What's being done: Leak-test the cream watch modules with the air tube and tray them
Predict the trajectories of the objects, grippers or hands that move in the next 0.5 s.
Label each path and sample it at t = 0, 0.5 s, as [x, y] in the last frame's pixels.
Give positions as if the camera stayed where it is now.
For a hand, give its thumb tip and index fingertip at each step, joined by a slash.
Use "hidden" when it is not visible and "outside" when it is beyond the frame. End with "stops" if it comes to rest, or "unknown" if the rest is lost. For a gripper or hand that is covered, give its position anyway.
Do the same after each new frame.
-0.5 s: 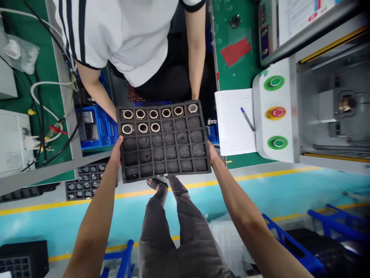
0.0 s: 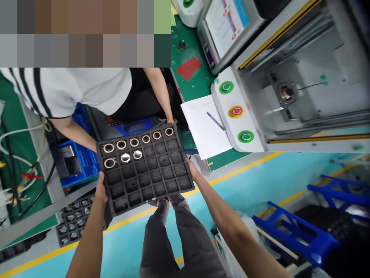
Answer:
black foam tray of gold-rimmed watch modules: [145, 168] [151, 180]
left hand: [104, 169]/[115, 168] [115, 192]/[112, 190]
right hand: [183, 154]/[179, 153] [194, 169]/[188, 172]

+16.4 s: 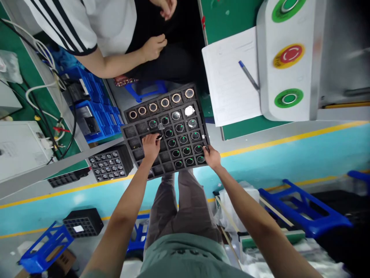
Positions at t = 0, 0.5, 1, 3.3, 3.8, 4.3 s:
black foam tray of dark watch modules with green stickers: [166, 141] [167, 140] [168, 141] [171, 94] stops
round dark watch module: [158, 137] [159, 154] hidden hidden hidden hidden
left hand: [158, 140]/[160, 138] [159, 158]/[161, 160] [162, 172]/[160, 168] unknown

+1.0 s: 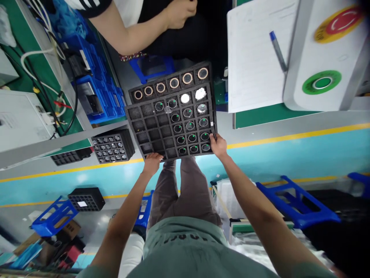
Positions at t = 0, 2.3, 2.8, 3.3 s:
black foam tray of dark watch modules with green stickers: [172, 125] [181, 70] stops

